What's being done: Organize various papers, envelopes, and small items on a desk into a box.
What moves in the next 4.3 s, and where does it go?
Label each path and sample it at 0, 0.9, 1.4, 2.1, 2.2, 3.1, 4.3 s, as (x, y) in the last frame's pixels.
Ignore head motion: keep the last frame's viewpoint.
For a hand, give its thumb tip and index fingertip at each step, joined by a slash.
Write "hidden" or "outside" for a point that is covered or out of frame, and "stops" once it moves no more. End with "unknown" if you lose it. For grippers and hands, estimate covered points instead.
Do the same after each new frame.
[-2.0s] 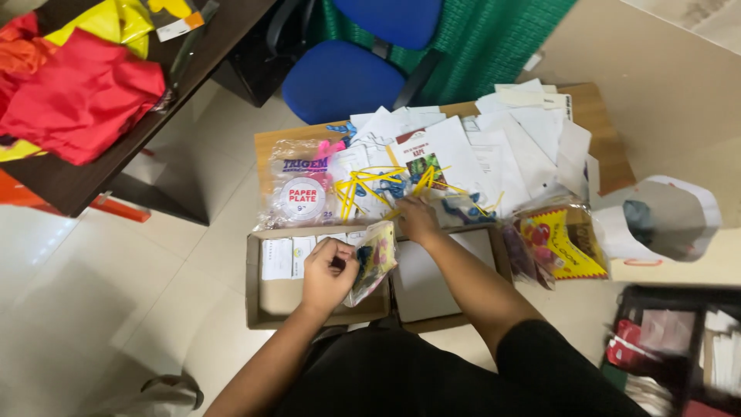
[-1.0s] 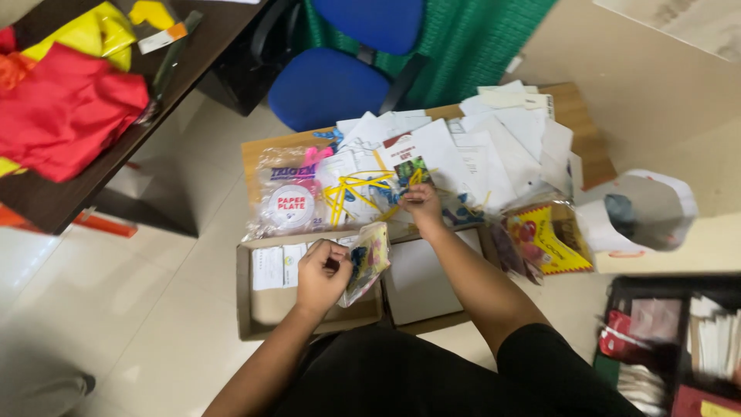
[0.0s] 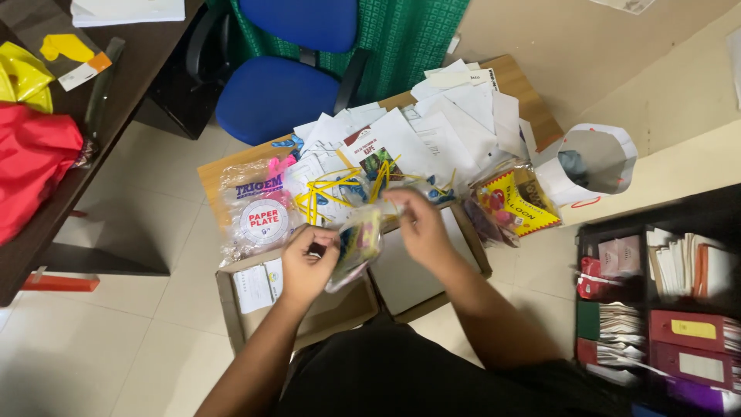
small clear balloon packet with yellow label: (357, 247) (404, 243) (532, 253) (556, 257) (555, 259) (627, 265) (555, 210)
bunch of balloon packets with yellow star label: (513, 204) (513, 204) (513, 204) (513, 204) (513, 204) (514, 218) (505, 225)
left hand: (332, 243)/(332, 239) (376, 239)/(385, 229) (498, 248)/(504, 244) (522, 245)/(525, 246) (526, 243)/(527, 242) (591, 193)/(601, 183) (547, 194)/(549, 188)
right hand: (397, 211)/(387, 200) (431, 253)/(420, 239) (570, 270)/(572, 261) (585, 276)/(582, 263) (581, 279)/(572, 266) (668, 280)/(653, 271) (566, 226)/(554, 217)

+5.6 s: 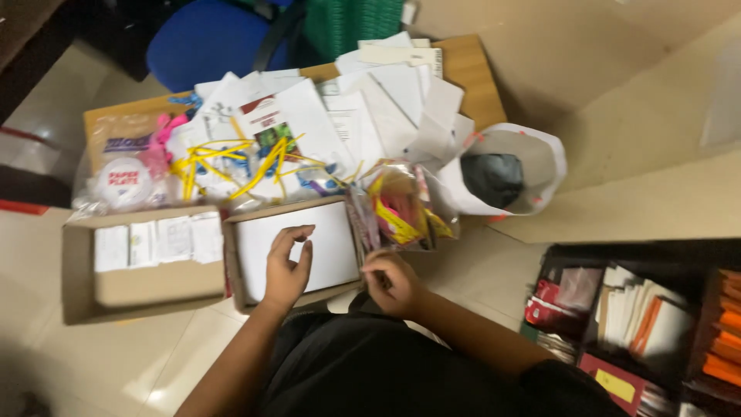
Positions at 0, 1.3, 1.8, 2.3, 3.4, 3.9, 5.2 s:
blank white paper sheet: (308, 124) (308, 124) (320, 98) (333, 82) (211, 173) (185, 191) (274, 131)
KAPE coffee brochure: (267, 126) (267, 126) (267, 126) (267, 126) (267, 126) (269, 120) (222, 146)
left hand: (308, 245)/(312, 231) (231, 190)/(241, 184) (242, 192)/(251, 185) (248, 173)/(257, 168) (172, 209)/(161, 190) (142, 228)/(129, 208) (220, 181)/(221, 164)
right hand: (369, 274)/(368, 268) (318, 135)/(344, 121) (340, 109)/(341, 97) (362, 80)/(359, 67) (277, 128)/(281, 123) (288, 139)/(308, 118) (224, 220)/(227, 190)

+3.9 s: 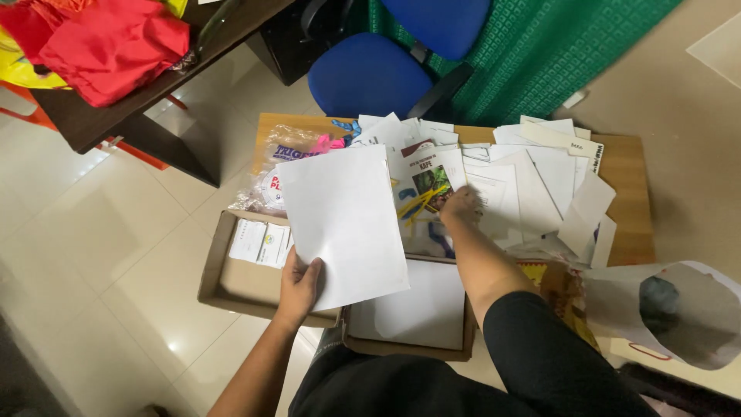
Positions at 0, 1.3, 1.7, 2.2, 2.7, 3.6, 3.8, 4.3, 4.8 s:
blank white paper sheet: (344, 226) (457, 203) (458, 211) (426, 221) (442, 205) (384, 204) (366, 203) (353, 210) (352, 205)
KAPE coffee brochure: (428, 176) (440, 222) (449, 248) (437, 243) (425, 237) (357, 227) (343, 228) (329, 232) (329, 232)
large yellow envelope with white sheet on one side: hidden hidden hidden hidden hidden (439, 170) (439, 170) (421, 176) (429, 167)
left hand: (318, 261)/(311, 238) (416, 249)/(417, 229) (426, 263)/(425, 243) (404, 260)/(410, 247) (400, 253)/(398, 231) (342, 233)/(346, 221) (328, 235)/(330, 222) (316, 240)/(317, 228) (316, 239)/(318, 228)
right hand: (439, 199)/(466, 186) (423, 296)/(435, 268) (495, 266)/(511, 254) (505, 274)/(525, 248) (404, 294)/(409, 249) (419, 216)/(418, 206) (441, 193)/(448, 188) (453, 200)/(460, 202) (480, 185)/(482, 177)

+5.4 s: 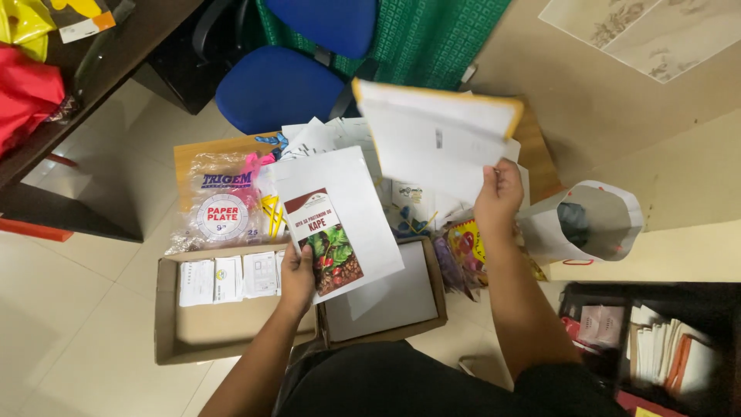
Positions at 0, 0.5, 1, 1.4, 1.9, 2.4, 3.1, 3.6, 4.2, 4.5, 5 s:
blank white paper sheet: (343, 214) (308, 177) (311, 187) (371, 150) (390, 160) (393, 238) hidden hidden hidden hidden hidden
KAPE coffee brochure: (323, 241) (310, 213) hidden hidden hidden hidden hidden hidden hidden hidden hidden
large yellow envelope with white sheet on one side: (438, 139) (389, 239) (392, 244) (389, 242) (386, 238) (392, 255) (401, 275) (387, 275) (375, 297) (382, 295) (387, 292)
left hand: (306, 246)/(308, 234) (327, 241)/(335, 229) (336, 254)/(339, 234) (324, 248)/(344, 247) (324, 238)/(342, 230) (346, 260)/(351, 250) (350, 291)/(352, 281) (328, 289)/(333, 288) (338, 313)/(339, 304) (348, 318)/(352, 320) (358, 307)/(342, 303)
right hand: (487, 169)/(489, 163) (424, 219)/(429, 213) (451, 215)/(427, 191) (423, 236)/(434, 194) (419, 245)/(425, 214) (417, 262)/(418, 252) (416, 274)/(415, 264) (422, 249)/(419, 230) (389, 275)/(383, 246) (401, 305)/(416, 279) (402, 320)/(412, 290)

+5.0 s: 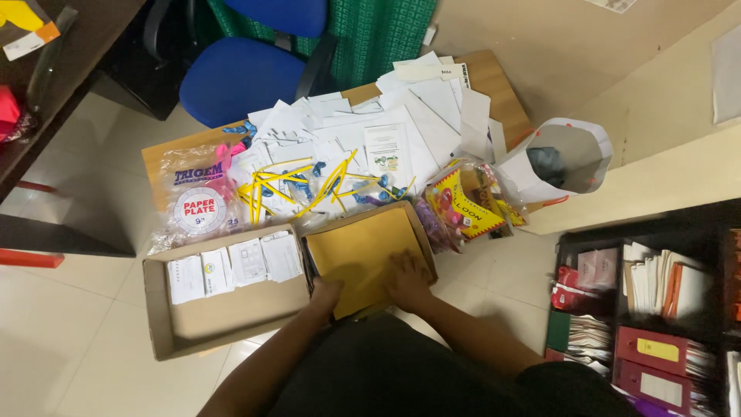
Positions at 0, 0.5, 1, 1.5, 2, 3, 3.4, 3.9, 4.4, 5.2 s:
large yellow envelope with white sheet on one side: (366, 259) (365, 257) (370, 288) stops
white brochure with green gear: (387, 152) (387, 152) (387, 152) (387, 152) (382, 146) (374, 230) (397, 226) (403, 223) (413, 213) (417, 217)
left hand: (343, 281)/(327, 280) (342, 287)/(334, 263) (358, 263)/(357, 250) (357, 246)/(358, 237) (351, 258)/(352, 248) (352, 231)/(368, 222) (372, 234)/(376, 230) (378, 233)/(381, 232) (382, 229)/(381, 227) (387, 236)/(386, 234)
right hand: (386, 284)/(392, 254) (391, 288)/(383, 258) (375, 223)/(373, 212) (381, 162)/(401, 153) (399, 154)/(406, 151) (411, 224)/(408, 212) (407, 229)/(405, 211) (419, 223)/(420, 207) (430, 215)/(431, 196) (434, 218)/(435, 200)

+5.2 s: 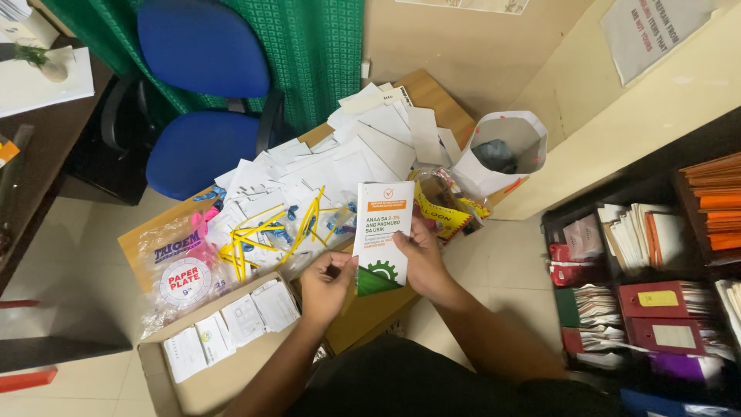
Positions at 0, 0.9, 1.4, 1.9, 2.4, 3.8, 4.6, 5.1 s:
white brochure with green gear: (383, 237) (372, 249) (378, 245) (362, 243) (336, 255) (297, 279) hidden hidden
long white envelope: hidden hidden hidden hidden (318, 176) (331, 184) (321, 261) (313, 259)
left hand: (355, 262)/(354, 261) (312, 244)/(315, 248) (355, 277)/(354, 276) (338, 270)/(332, 270) (308, 289)/(311, 286) (287, 295)/(290, 284) (299, 276)/(308, 261) (304, 267)/(305, 255)
right hand: (395, 235)/(392, 218) (388, 239)/(386, 222) (389, 238)/(387, 222) (374, 235)/(373, 224) (344, 248)/(346, 234) (365, 190)/(368, 187) (345, 246)/(338, 248) (330, 246)/(333, 225)

